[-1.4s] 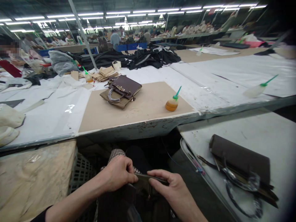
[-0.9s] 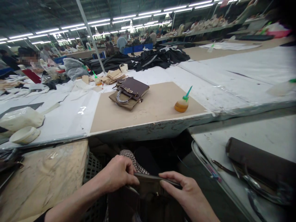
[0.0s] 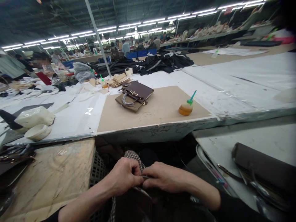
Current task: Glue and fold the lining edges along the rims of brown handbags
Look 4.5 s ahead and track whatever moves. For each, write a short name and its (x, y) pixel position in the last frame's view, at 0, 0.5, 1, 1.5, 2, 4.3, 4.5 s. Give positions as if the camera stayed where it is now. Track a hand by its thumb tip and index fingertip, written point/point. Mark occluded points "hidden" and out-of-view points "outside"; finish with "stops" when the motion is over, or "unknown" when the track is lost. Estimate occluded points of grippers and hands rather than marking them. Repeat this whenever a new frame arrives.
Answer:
brown handbag with olive lining: (150, 204) (144, 189) (141, 187) (139, 189) (139, 193) (140, 189) (137, 185)
left hand: (141, 179)/(136, 179) (131, 187)/(128, 166) (125, 173)/(126, 174) (121, 178)/(125, 171) (123, 174)/(122, 175) (122, 204)/(122, 202) (114, 214)/(114, 217)
right hand: (149, 188)/(148, 188) (141, 176)/(146, 180) (145, 175)/(137, 176) (131, 176)/(130, 179) (133, 173)/(134, 177) unknown

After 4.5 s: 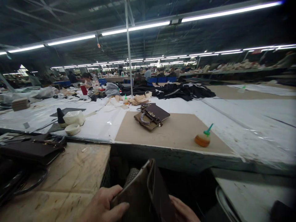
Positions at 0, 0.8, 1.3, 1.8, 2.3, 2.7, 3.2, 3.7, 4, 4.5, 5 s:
brown handbag with olive lining: (146, 196) (141, 199) (134, 199) (131, 204) (131, 207) (133, 207) (133, 207) (134, 207) (135, 208) (138, 209) (136, 211)
left hand: (129, 205)/(127, 210) (125, 203)/(123, 208) (122, 201)/(122, 203) (118, 205)/(116, 195) (113, 202)/(115, 197) (116, 201)/(118, 203) (119, 193)/(115, 194) (123, 194)/(124, 195) (126, 199)/(127, 196) (124, 207)/(124, 197) (119, 207)/(124, 205)
right hand: (177, 192)/(169, 193) (148, 183)/(148, 177) (142, 182)/(139, 180) (141, 182)/(139, 182) (142, 192)/(144, 189) (142, 185)/(146, 186) (143, 181)/(147, 185) (143, 182)/(143, 180) (143, 184)/(139, 176) (146, 189)/(145, 188) (143, 189)/(140, 186)

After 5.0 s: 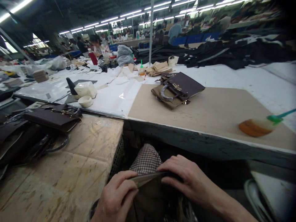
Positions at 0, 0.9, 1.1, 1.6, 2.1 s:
brown handbag with olive lining: (153, 200) (148, 201) (148, 200) (149, 196) (136, 186)
left hand: (132, 189)/(138, 190) (131, 190)/(134, 193) (133, 181)/(128, 188) (137, 179)/(135, 185) (146, 149)/(140, 143)
right hand: (163, 178)/(159, 173) (151, 177)/(151, 177) (152, 177)/(151, 178) (155, 173)/(158, 176) (165, 163)/(160, 174)

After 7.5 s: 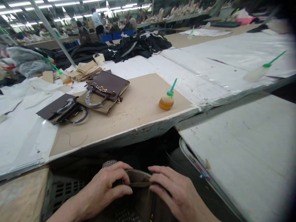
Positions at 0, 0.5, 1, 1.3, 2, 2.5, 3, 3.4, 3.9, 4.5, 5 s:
brown handbag with olive lining: (139, 199) (139, 207) (143, 210) (148, 214) (140, 205) (138, 200) (145, 204) (143, 199) (140, 201) (139, 199) (140, 198)
left hand: (131, 189)/(129, 190) (138, 189)/(134, 195) (144, 195)/(139, 200) (142, 195)/(142, 206) (129, 190)/(133, 198) (124, 201)/(123, 191) (143, 202)/(138, 197) (136, 179)/(134, 185) (133, 174)/(129, 183) (135, 172)/(129, 178) (138, 177)/(135, 179)
right hand: (156, 185)/(150, 185) (157, 193)/(147, 190) (159, 194)/(157, 191) (160, 193)/(159, 193) (160, 191)/(150, 187) (154, 188)/(150, 190) (154, 185)/(152, 189) (154, 184)/(150, 186) (150, 186)/(146, 178) (152, 184)/(146, 180) (152, 182)/(148, 179)

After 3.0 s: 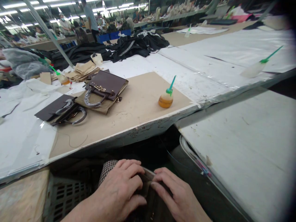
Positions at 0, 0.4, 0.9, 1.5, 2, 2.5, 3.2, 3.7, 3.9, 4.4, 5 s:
brown handbag with olive lining: (148, 202) (145, 197) (142, 199) (142, 198) (142, 196) (142, 198) (141, 198) (137, 205) stops
left hand: (145, 201)/(140, 195) (138, 177)/(136, 184) (135, 173)/(130, 182) (137, 170)/(130, 177) (139, 176)/(137, 177) (138, 169)/(139, 175) (135, 176)/(130, 172) (137, 186)/(134, 178) (135, 188)/(132, 178) (136, 184)/(133, 174) (138, 195)/(135, 180)
right hand: (156, 183)/(154, 187) (156, 182)/(152, 184) (152, 184)/(147, 176) (154, 182)/(148, 178) (154, 180)/(150, 177) (154, 182)/(150, 178) (155, 185)/(149, 180) (154, 193)/(148, 187) (154, 189)/(148, 185) (146, 183)/(143, 188) (146, 177)/(149, 191)

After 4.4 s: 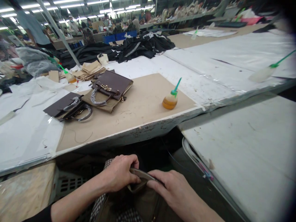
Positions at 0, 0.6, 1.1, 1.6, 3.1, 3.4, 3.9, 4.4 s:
brown handbag with olive lining: (139, 200) (140, 199) (141, 196) (144, 197) hidden outside outside outside
left hand: (138, 181)/(136, 172) (141, 191)/(138, 176) (136, 171)/(135, 174) (139, 171)/(135, 167) outside/(103, 220) outside outside outside
right hand: (149, 181)/(146, 184) (149, 175)/(152, 188) (149, 176)/(153, 188) (148, 182)/(149, 188) outside outside outside outside

